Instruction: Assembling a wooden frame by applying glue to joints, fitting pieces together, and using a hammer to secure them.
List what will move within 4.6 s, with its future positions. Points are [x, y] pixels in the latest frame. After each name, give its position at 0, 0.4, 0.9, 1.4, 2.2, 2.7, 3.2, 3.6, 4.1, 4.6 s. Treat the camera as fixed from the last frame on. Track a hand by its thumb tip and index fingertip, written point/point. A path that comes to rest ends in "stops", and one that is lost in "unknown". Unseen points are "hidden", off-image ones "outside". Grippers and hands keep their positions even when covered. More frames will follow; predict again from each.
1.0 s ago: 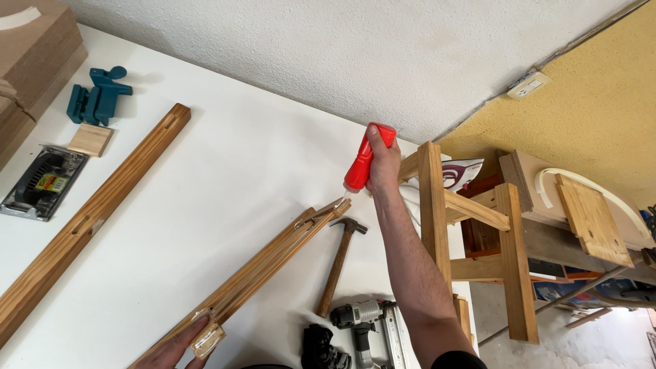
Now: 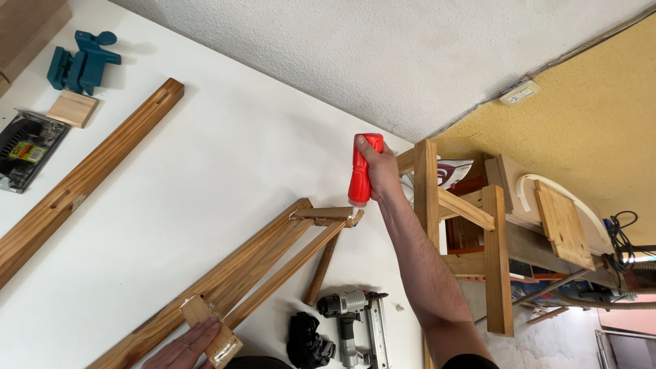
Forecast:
red glue bottle: [364, 169] [369, 166] [390, 152] [372, 150] [356, 141] [360, 137] [357, 138] [353, 136] [356, 134] [360, 135]
partly assembled wooden frame with slats: [261, 270] [262, 269] [256, 260] [246, 236] [241, 232] stops
left hand: [213, 361]/[215, 323] [213, 361]/[212, 323] [201, 338]/[200, 299] [168, 292]/[161, 265] [157, 287]/[147, 262] [153, 287]/[143, 263] [159, 289]/[151, 264] stops
right hand: [359, 138]/[364, 148] [365, 134]/[371, 144] [400, 128]/[399, 136] [399, 143]/[375, 144] [385, 131]/[363, 138] [388, 124]/[368, 132] [381, 122]/[365, 129] [373, 118]/[359, 127] [377, 115]/[366, 121] [380, 117]/[369, 123]

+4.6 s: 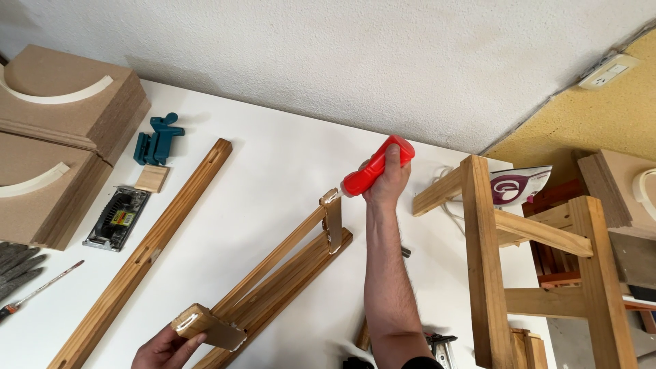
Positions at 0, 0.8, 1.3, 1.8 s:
red glue bottle: [376, 167] [388, 166] [401, 227] [403, 297]
partly assembled wooden frame with slats: [275, 279] [278, 280] [284, 289] [291, 299]
right hand: [393, 146]/[385, 153] [409, 146]/[406, 144] [424, 208]/[407, 211] [415, 279]/[414, 285]

